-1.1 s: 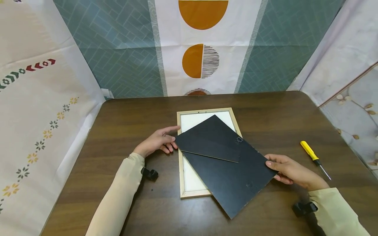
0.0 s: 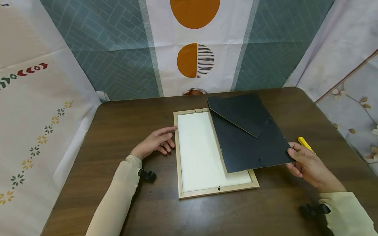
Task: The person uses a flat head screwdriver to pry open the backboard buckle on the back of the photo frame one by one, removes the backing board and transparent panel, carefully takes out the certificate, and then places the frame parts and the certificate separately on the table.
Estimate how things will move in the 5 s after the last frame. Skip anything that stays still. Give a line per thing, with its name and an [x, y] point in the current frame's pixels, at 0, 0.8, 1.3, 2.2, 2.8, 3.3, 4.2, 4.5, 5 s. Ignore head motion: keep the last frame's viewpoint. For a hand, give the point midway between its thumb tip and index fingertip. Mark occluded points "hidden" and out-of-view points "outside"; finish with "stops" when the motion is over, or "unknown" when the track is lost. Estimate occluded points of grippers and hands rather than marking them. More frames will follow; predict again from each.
black backing board: [248, 131] [276, 116] [289, 112] [283, 106] [284, 108] [280, 106] stops
right hand: [286, 152] [286, 138] [274, 135] [261, 121] [268, 127] [273, 123] [272, 125] [253, 129] [234, 124]

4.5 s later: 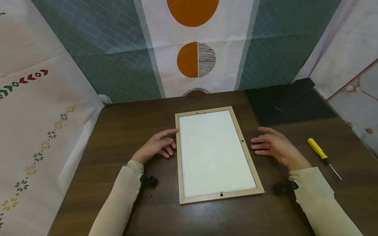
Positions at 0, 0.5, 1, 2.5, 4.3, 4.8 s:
wooden photo frame: [215, 153] [213, 152] [213, 153] [211, 173] [211, 185] [212, 185]
red-bordered paper certificate: [214, 153] [213, 152] [213, 154] [206, 168] [207, 175] [210, 154]
left hand: [174, 135] [183, 122] [189, 124] [179, 119] [188, 130] [178, 116]
right hand: [258, 131] [238, 126] [235, 124] [229, 138] [233, 145] [232, 141]

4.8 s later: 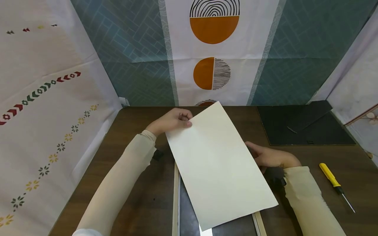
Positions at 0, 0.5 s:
red-bordered paper certificate: [217, 164] [220, 122]
left hand: [190, 124] [175, 106]
right hand: [240, 154] [252, 153]

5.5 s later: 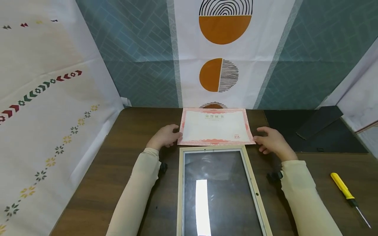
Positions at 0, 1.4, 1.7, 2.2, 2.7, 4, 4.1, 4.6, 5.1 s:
transparent plastic panel: [220, 196] [218, 200] [217, 200] [215, 200] stops
left hand: [179, 131] [186, 144] [186, 145] [187, 146] [186, 145] [183, 140] [182, 140] [186, 142] [186, 147]
right hand: [254, 134] [249, 154] stops

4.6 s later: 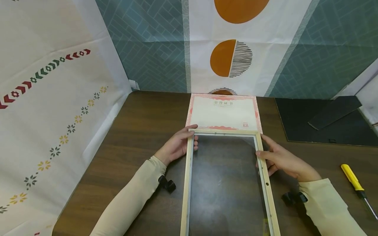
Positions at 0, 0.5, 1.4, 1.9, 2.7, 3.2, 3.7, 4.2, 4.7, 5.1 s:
wooden photo frame: [227, 186] [228, 186] [229, 189] [229, 190] [230, 196] stops
transparent plastic panel: [227, 185] [227, 185] [228, 188] [229, 189] [230, 191] [230, 190] [229, 187] [237, 170] [252, 147] [241, 145]
left hand: [194, 129] [194, 133] [195, 140] [195, 140] [202, 143] [201, 141] [198, 133] [204, 150] [206, 153] [194, 158]
right hand: [256, 142] [255, 142] [255, 144] [254, 144] [257, 148] [261, 151] [261, 158] [276, 141] [300, 129] [287, 132]

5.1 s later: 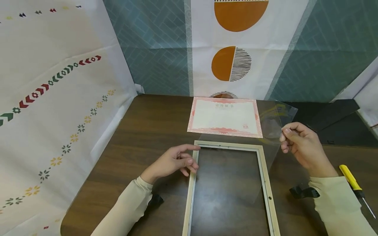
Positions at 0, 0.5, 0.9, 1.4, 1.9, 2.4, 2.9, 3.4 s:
transparent plastic panel: [240, 144] [213, 138] [171, 125] [149, 122] [153, 124] [156, 125] stops
left hand: [195, 156] [168, 157] [137, 147] [122, 135] [124, 133] [123, 134] [122, 138] [138, 142]
right hand: [283, 131] [267, 135] [270, 147] [269, 166] [270, 168] [270, 169] [267, 169] [261, 170]

